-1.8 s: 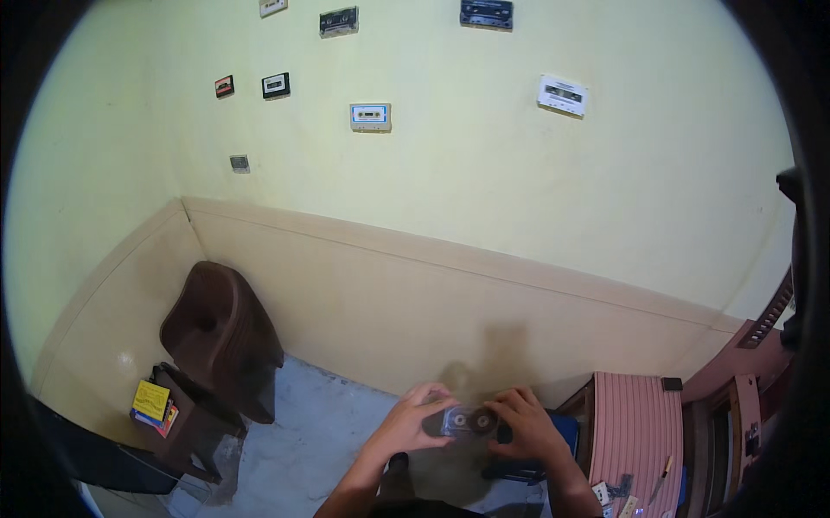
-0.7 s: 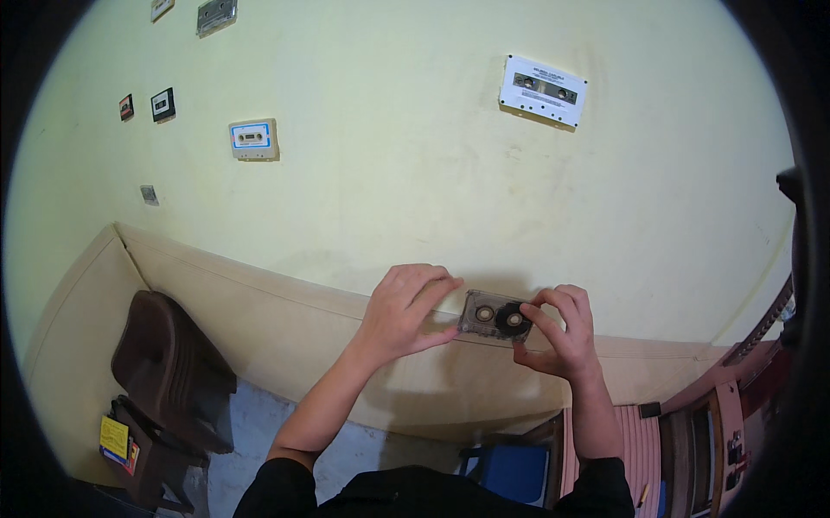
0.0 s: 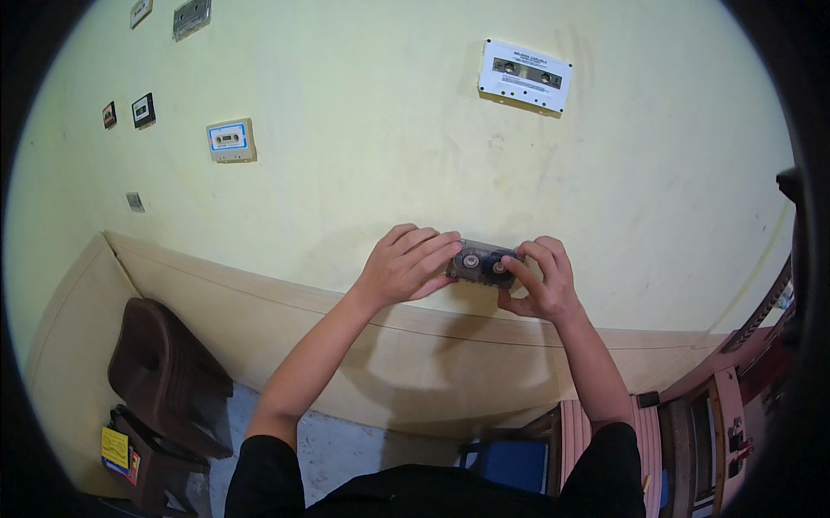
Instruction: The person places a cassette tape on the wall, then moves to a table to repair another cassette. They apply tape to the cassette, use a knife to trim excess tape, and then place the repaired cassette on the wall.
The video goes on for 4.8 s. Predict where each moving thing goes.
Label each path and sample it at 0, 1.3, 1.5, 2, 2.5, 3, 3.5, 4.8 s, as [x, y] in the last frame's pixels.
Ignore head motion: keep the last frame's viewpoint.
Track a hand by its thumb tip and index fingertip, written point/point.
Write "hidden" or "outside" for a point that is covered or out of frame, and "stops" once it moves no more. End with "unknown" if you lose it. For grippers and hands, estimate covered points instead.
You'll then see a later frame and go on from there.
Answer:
dark transparent cassette: [484, 264] [475, 251] [475, 248] stops
left hand: [448, 275]/[458, 244] [445, 260]/[427, 255] [445, 257]/[429, 252] [444, 255]/[442, 245] [440, 255]/[447, 241] [437, 267]/[448, 253] [453, 271]/[453, 249] [458, 259]/[460, 241]
right hand: [510, 282]/[502, 257] [498, 271]/[499, 256] [499, 269]/[499, 254] [501, 263]/[493, 251] stops

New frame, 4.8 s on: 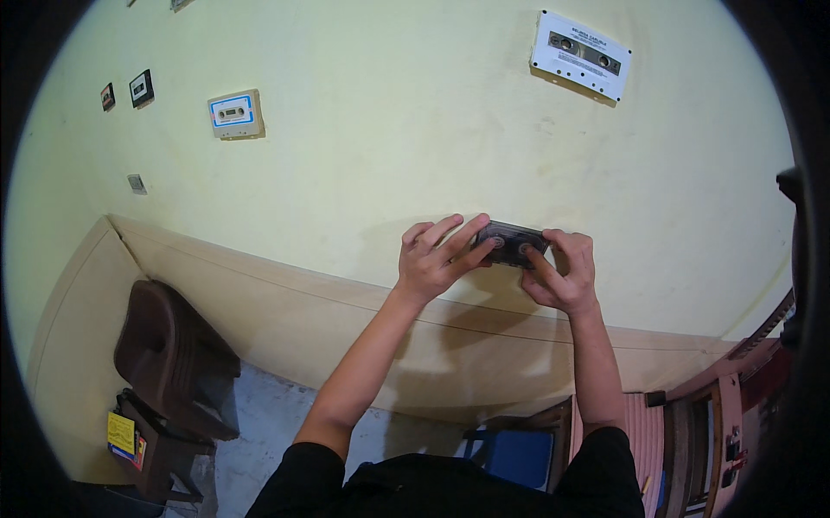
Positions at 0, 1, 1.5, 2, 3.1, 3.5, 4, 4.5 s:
left hand: [487, 260]/[492, 242] [485, 260]/[489, 244] [464, 265]/[460, 254] [464, 255]/[469, 248] [538, 91]/outside [540, 84]/[523, 1] [538, 85]/[510, 25] [514, 154]/[489, 85]
right hand: [534, 265]/[526, 251] [496, 415]/[526, 347] [481, 392]/[503, 331] [499, 295]/[506, 296] [593, 111]/[624, 52] [597, 106]/[625, 50] [599, 105]/[624, 49] [591, 190]/[625, 160]

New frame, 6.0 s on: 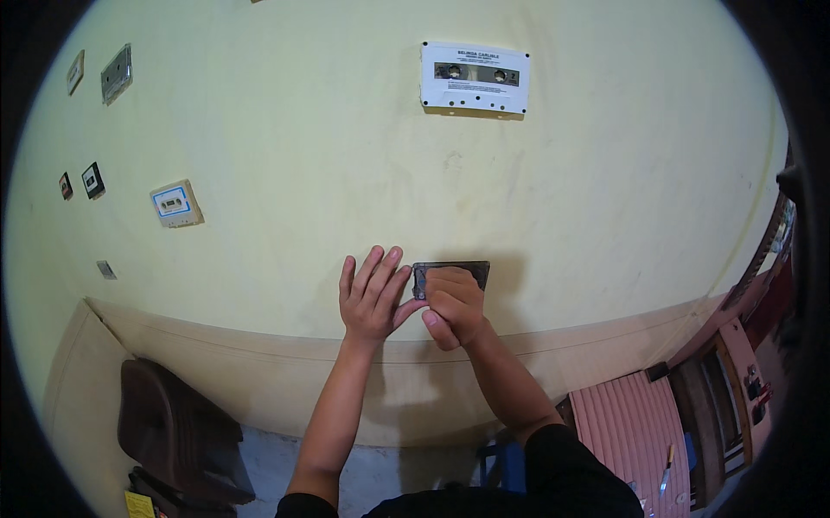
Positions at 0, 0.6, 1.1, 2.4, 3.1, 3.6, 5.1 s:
left hand: [427, 298]/[406, 264] [427, 301]/[412, 273] [428, 295]/[416, 273] outside/[372, 509] outside outside unknown
right hand: [422, 314]/[433, 315] [427, 304]/[451, 308] [403, 355]/[435, 356] [478, 496]/[479, 484] outside outside unknown

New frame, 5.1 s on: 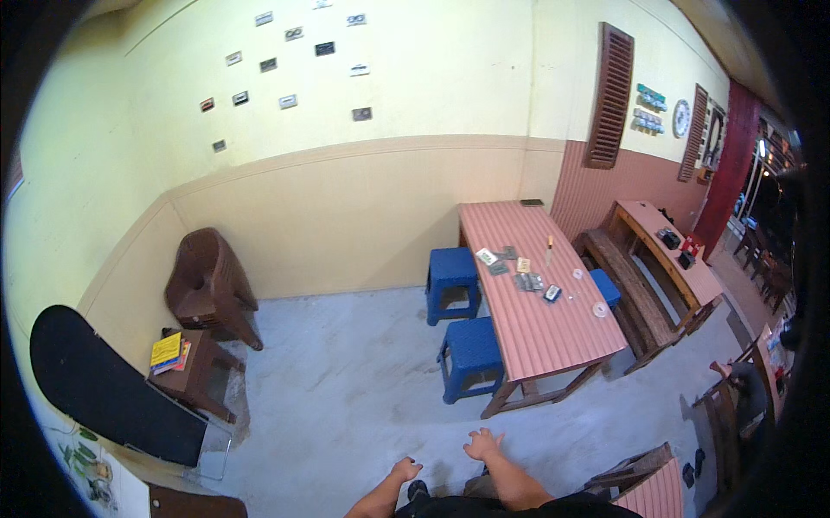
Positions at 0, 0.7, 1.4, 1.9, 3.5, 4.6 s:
left hand: [426, 465]/[414, 461] [535, 408]/[525, 391] [567, 370]/[546, 360] [585, 351]/[563, 348] [585, 317]/[576, 322] [570, 300]/[569, 300]
right hand: [461, 446]/[469, 434] [551, 414]/[555, 404] [579, 353]/[579, 343] [592, 340]/[583, 334] [570, 294]/[559, 290] [563, 295]/[557, 298]

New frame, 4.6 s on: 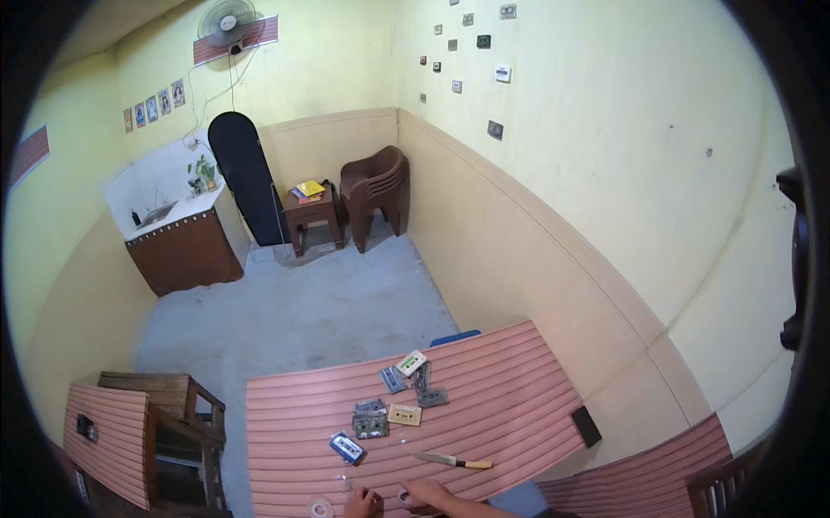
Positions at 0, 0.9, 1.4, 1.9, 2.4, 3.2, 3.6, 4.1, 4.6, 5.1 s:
small roll of adhesive tape: [406, 497] [403, 486] [399, 493] [443, 470] [442, 421] [466, 398] [462, 401] [454, 420] [441, 425] [436, 438]
grey transparent cassette: [432, 398] [432, 398] [432, 398] [432, 398] [432, 398] [441, 402] [415, 425] [430, 433] stops
left hand: [377, 497]/[375, 494] [382, 486]/[371, 481] [368, 478]/[356, 472] [332, 478]/[331, 474] [373, 416]/[356, 406] [441, 407]/[425, 389] [428, 432]/[404, 418] [439, 447]/[431, 427] [435, 443]/[424, 420] [429, 434]/[426, 422]
right hand: [404, 496]/[406, 491] [405, 498]/[417, 487] [406, 499]/[401, 481] [430, 466]/[432, 447] [432, 419]/[437, 400] [454, 396]/[462, 381] [450, 397]/[456, 384] [449, 411]/[449, 407] [438, 418]/[432, 414] [432, 431]/[428, 424]

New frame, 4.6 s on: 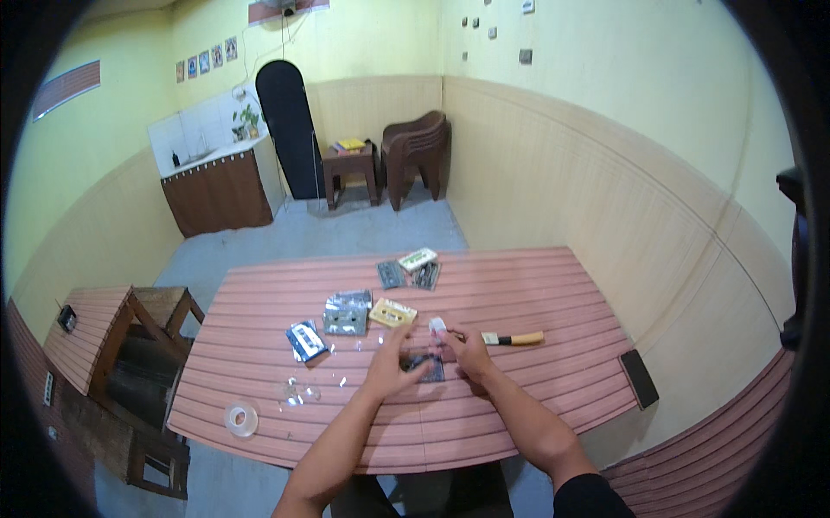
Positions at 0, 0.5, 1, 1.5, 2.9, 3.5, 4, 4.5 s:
small roll of adhesive tape: [438, 329] [426, 332] [426, 339] [425, 347] [437, 481] [431, 486] stops
grey transparent cassette: [423, 368] [422, 368] [422, 368] [422, 368] [411, 425] [415, 437] stops
left hand: [427, 366]/[418, 325] [421, 346]/[419, 322] [412, 340]/[410, 333] [409, 343]/[408, 336] [425, 459]/[422, 453] stops
right hand: [439, 335]/[433, 332] [427, 347]/[424, 339] [426, 355]/[426, 342] [421, 356]/[429, 349] [434, 485]/[434, 484] [429, 481]/[424, 484] stops

